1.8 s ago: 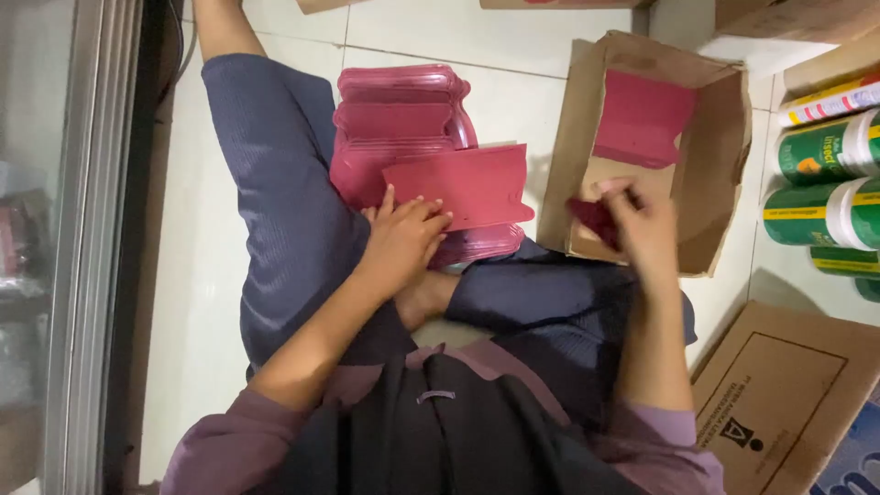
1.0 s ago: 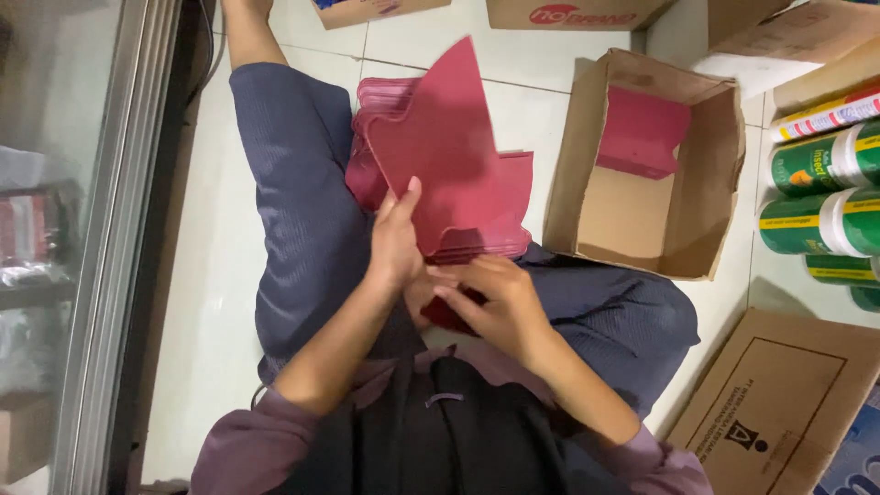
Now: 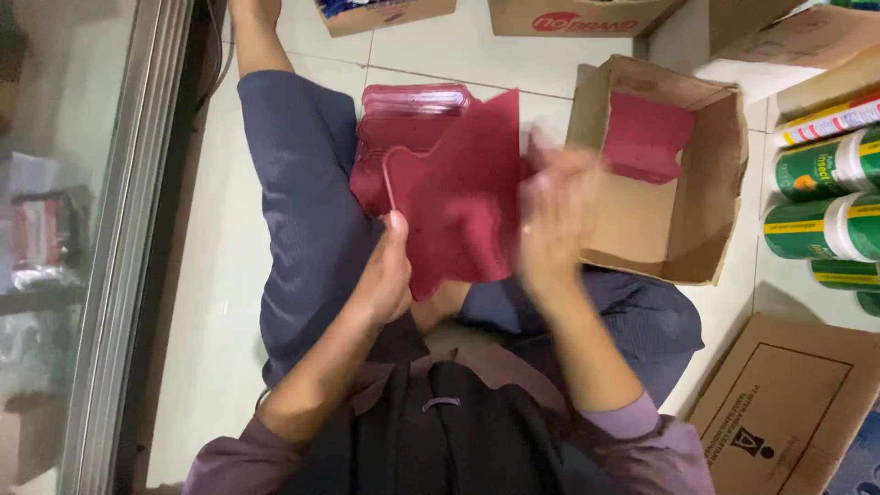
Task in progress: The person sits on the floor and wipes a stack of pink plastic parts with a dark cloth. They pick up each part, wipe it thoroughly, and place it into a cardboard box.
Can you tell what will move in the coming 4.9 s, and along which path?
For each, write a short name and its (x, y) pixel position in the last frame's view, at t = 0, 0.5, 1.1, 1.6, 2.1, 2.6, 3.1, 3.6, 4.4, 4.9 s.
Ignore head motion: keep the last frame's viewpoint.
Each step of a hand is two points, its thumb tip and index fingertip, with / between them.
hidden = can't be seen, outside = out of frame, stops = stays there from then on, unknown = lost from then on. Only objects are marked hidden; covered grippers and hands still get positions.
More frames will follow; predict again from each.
dark maroon cloth: (527, 172) (475, 184) (543, 123) (438, 193) (451, 222) (452, 252) (550, 259) (452, 260) (585, 155) (475, 170)
pink plastic part: (457, 193) (469, 191) (481, 208) (490, 183) (478, 161) (470, 154) (465, 164) (503, 175) (482, 200) (502, 198)
left hand: (390, 211)/(444, 199) (421, 225)/(408, 214) (429, 209)/(395, 210) (408, 192)/(387, 208) (428, 177)/(392, 206) (420, 157)/(441, 156) (400, 162)/(432, 157) (434, 192)/(392, 213) (416, 217)/(405, 203) (442, 224)/(403, 209)
right hand: (544, 181)/(544, 137) (485, 175)/(479, 145) (542, 156)/(558, 126) (426, 224)/(412, 186) (438, 245)/(440, 207) (440, 273)/(433, 244) (582, 231)/(561, 214) (446, 273)/(437, 255) (591, 156)/(595, 137) (474, 180)/(457, 159)

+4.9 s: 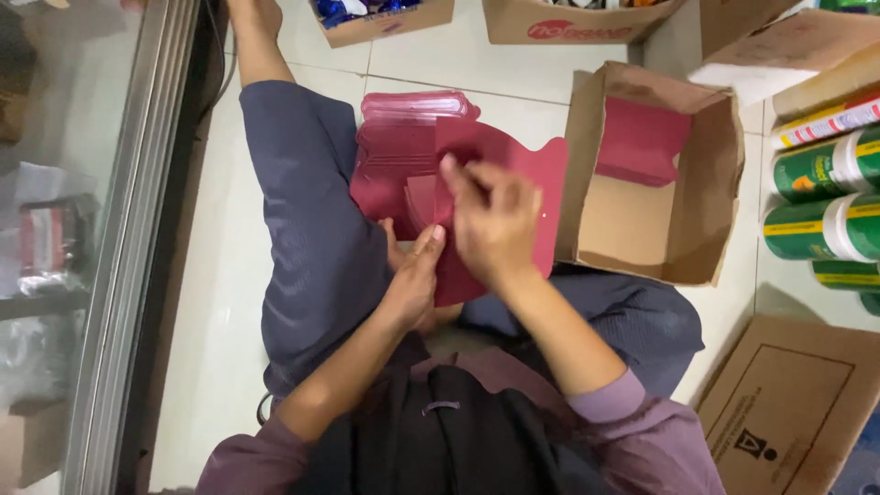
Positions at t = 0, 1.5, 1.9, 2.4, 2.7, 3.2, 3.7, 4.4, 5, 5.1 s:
dark maroon cloth: (465, 176) (553, 203) (581, 275) (662, 200) (608, 197) (600, 194) (626, 196) (652, 190) (615, 171) (558, 227)
pink plastic part: (495, 203) (431, 153) (521, 268) (679, 151) (642, 140) stops
left hand: (436, 230)/(399, 216) (387, 180)/(385, 158) (462, 240)/(498, 235) (456, 245)/(460, 216) (447, 247)/(447, 221) (447, 247)/(447, 222) (453, 263)/(462, 223) (441, 278)/(445, 226) (441, 272)/(453, 230) (447, 273)/(455, 238)
right hand: (465, 186)/(447, 165) (560, 209)/(559, 199) (559, 246)/(545, 239) (682, 178)/(670, 190) (622, 176)/(628, 176) (614, 165)/(618, 170) (654, 166)/(647, 175) (651, 150)/(667, 169) (627, 129)/(630, 127) (552, 196)/(574, 200)

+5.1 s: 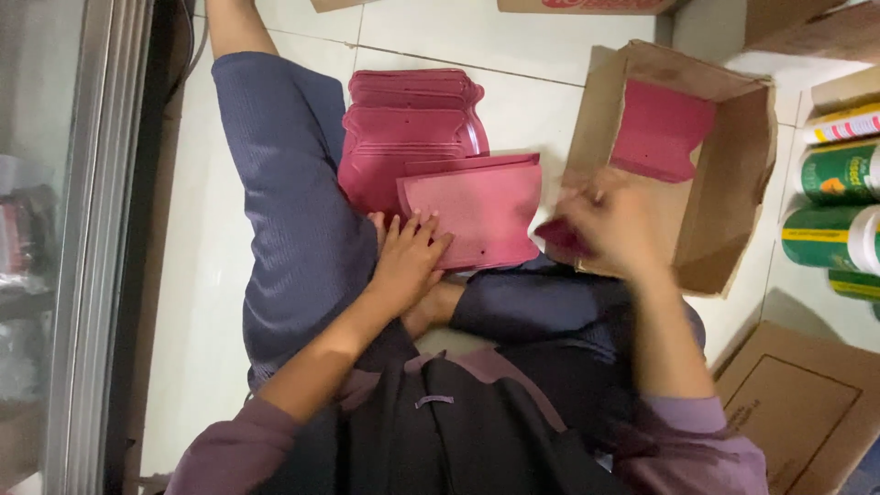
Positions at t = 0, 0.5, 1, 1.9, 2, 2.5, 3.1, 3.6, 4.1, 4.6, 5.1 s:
dark maroon cloth: (564, 237) (509, 230) (437, 222) (463, 197) (461, 179) (566, 163) (430, 233) (439, 249) (442, 258) (530, 291) (474, 228)
pink plastic part: (470, 214) (403, 235) (433, 252) (471, 250) (464, 249) (437, 286) (449, 240) (459, 267) (440, 234) (469, 254) (448, 282)
left hand: (441, 274)/(451, 237) (458, 231)/(426, 189) (418, 202)/(378, 218) (427, 230)/(388, 217) (436, 229)/(394, 215) (401, 228)/(397, 202) (402, 201)/(373, 203) (402, 199)/(369, 221) (370, 173)/(419, 180) (405, 188)/(379, 217) (409, 212)/(376, 222)
right hand: (560, 203)/(584, 207) (468, 241)/(471, 233) (433, 254)/(436, 212) (454, 214)/(438, 177) (454, 212)/(445, 170) (580, 171)/(584, 162) (427, 270)/(414, 226) (444, 282)/(431, 245) (446, 286)/(437, 259) (534, 245)/(543, 230) (447, 224)/(452, 250)

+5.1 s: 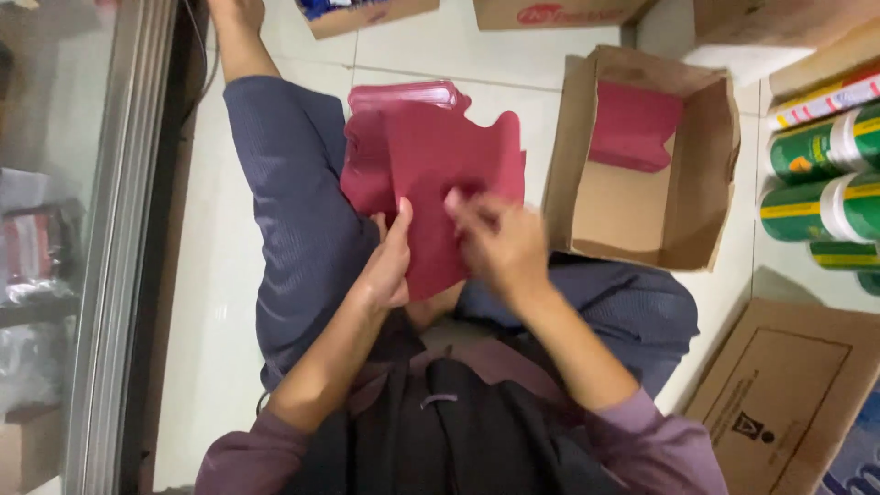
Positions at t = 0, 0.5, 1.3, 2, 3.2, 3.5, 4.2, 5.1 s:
dark maroon cloth: (470, 203) (444, 164) (432, 233) (512, 187) (601, 187) (603, 179) (660, 156) (565, 225)
pink plastic part: (451, 190) (479, 210) (454, 163) (418, 153) (636, 126) stops
left hand: (410, 191)/(379, 212) (438, 234)/(440, 214) (418, 189)/(386, 208) (397, 171)/(428, 163) (448, 272)/(442, 225) (451, 269)/(444, 225) (434, 245)/(430, 213) (445, 252)/(460, 227)
right hand: (446, 200)/(452, 227) (443, 205)/(424, 165) (422, 249)/(411, 224) (513, 206)/(506, 179) (631, 154)/(610, 168) (619, 147)/(621, 169) (691, 141)/(690, 124) (570, 184)/(565, 173)

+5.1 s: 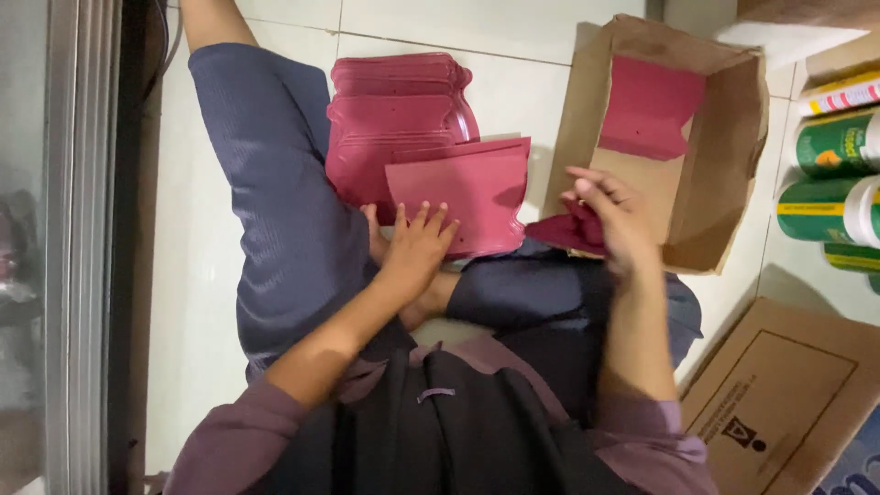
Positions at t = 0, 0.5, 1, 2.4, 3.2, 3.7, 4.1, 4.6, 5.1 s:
dark maroon cloth: (569, 228) (584, 223) (440, 218) (493, 188) (545, 281) (512, 248) (481, 217) (495, 182) (607, 164)
pink plastic part: (459, 201) (458, 156) (496, 159) (421, 169) (495, 234) (470, 234) (471, 202) (470, 218) (468, 226)
left hand: (440, 247)/(456, 221) (388, 177)/(388, 159) (422, 203)/(418, 167) (356, 181)/(401, 175) (437, 242)/(456, 242) (412, 197)/(365, 169) (425, 195)/(371, 200) (427, 224)/(365, 210) (412, 221)/(359, 212)
right hand: (579, 184)/(573, 170) (614, 183)/(586, 182) (416, 220)/(411, 188) (487, 211)/(495, 175) (560, 202)/(524, 225) (504, 260)/(503, 252) (471, 250)/(508, 220) (468, 214)/(488, 168) (622, 157)/(632, 136)

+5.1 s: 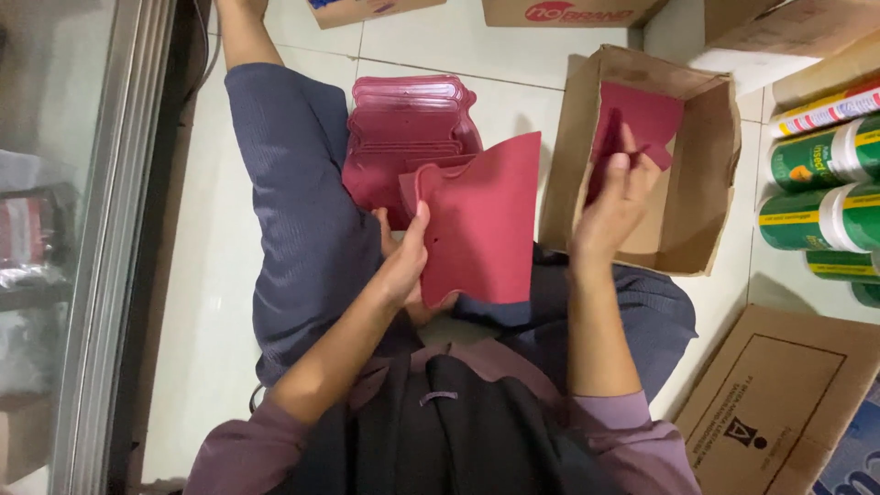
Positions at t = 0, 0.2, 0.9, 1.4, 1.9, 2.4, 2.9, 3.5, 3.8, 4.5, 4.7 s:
dark maroon cloth: (605, 158) (491, 162) (481, 176) (514, 195) (532, 204) (531, 254) (658, 191) (605, 176) (634, 182) (593, 222) (572, 245)
pink plastic part: (478, 223) (485, 206) (466, 185) (448, 156) (424, 138) (506, 153) (657, 124) (640, 120) stops
pink plastic part: (468, 200) (468, 200) (468, 200) (468, 200) (468, 200) (468, 200) (468, 200) (468, 200) (468, 200) (485, 181) (516, 200)
left hand: (427, 215)/(377, 210) (412, 195)/(383, 197) (395, 184)/(374, 208) (384, 144)/(447, 149) (351, 139)/(392, 135) (502, 227)/(491, 197) (457, 262)/(470, 206) (459, 260)/(469, 206) (459, 261)/(470, 213) (431, 185)/(439, 173) (450, 202)/(458, 191)
right hand: (618, 150)/(626, 133) (459, 198)/(480, 150) (464, 217)/(472, 173) (501, 220)/(510, 189) (529, 218)/(533, 198) (551, 205)/(544, 201) (676, 163)/(667, 171) (620, 147)/(617, 156) (657, 161)/(650, 169) (637, 192)/(594, 187) (558, 212)/(562, 192)

